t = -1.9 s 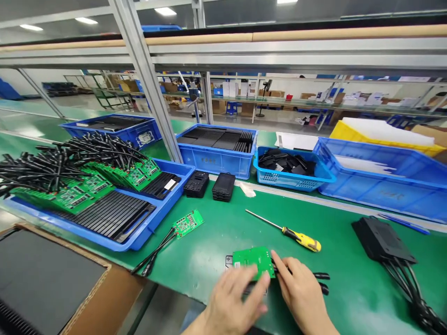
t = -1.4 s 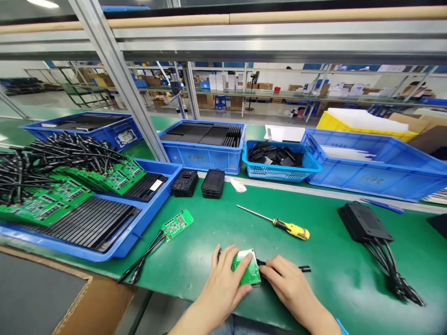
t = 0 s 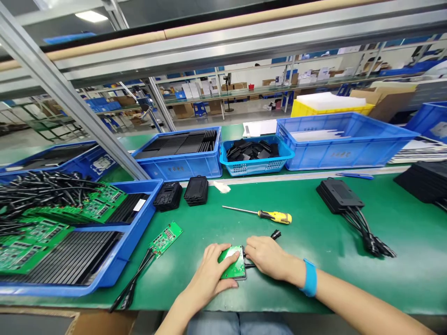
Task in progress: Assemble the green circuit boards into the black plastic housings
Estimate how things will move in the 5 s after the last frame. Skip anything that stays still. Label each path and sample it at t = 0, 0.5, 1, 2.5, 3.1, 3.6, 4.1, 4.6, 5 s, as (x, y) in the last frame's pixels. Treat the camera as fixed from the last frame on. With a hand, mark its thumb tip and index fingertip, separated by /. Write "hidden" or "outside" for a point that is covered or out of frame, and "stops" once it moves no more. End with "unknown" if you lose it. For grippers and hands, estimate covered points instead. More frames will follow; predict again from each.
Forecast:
green circuit board with black cables: (232, 263) (234, 261) (234, 261) (233, 266) (232, 260) (230, 253) (236, 257) (240, 266) (232, 266)
black plastic housing shell: (235, 277) (240, 275) (236, 277) (229, 268) (226, 265) (225, 252) (231, 255) (241, 267) (232, 268)
yellow-handled screwdriver: (265, 215) (265, 215) (265, 215) (265, 215) (226, 244) (202, 275) (219, 289) (245, 242) (255, 213)
left hand: (238, 285)/(239, 255) (237, 277)/(240, 257) (238, 306)/(240, 264) (251, 306)/(239, 266) (240, 285)/(240, 265) (245, 280)/(245, 261) (233, 312)/(223, 245) (234, 291)/(233, 244) (181, 210)/(178, 200)
right hand: (248, 254)/(249, 257) (247, 266)/(243, 260) (248, 262)/(243, 266) (245, 252)/(243, 248) (216, 242)/(222, 246) (193, 272)/(193, 276) (221, 278)/(219, 284) (240, 245)/(242, 243) (257, 220)/(257, 214)

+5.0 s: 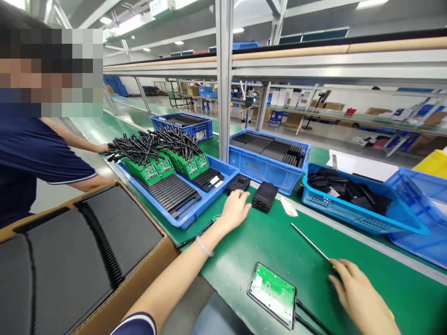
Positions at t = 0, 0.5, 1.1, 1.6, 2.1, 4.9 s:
green circuit board with black cables: (272, 293) (276, 294) (342, 323) hidden hidden hidden
black plastic housing shell: (272, 295) (276, 295) (343, 327) (277, 311) (265, 294) hidden
black plastic housing cover: (265, 193) (265, 191) (269, 257) (266, 292) (260, 274) hidden
yellow-handled screwdriver: (333, 264) (349, 252) stops
left hand: (250, 205)/(251, 195) (263, 188)/(259, 185) (270, 247)/(283, 257) (261, 325)/(271, 260) outside/(258, 250) unknown
right hand: (329, 273)/(326, 263) (290, 321)/(283, 276) outside/(324, 316) outside/(277, 278) (257, 326)/(267, 271) unknown

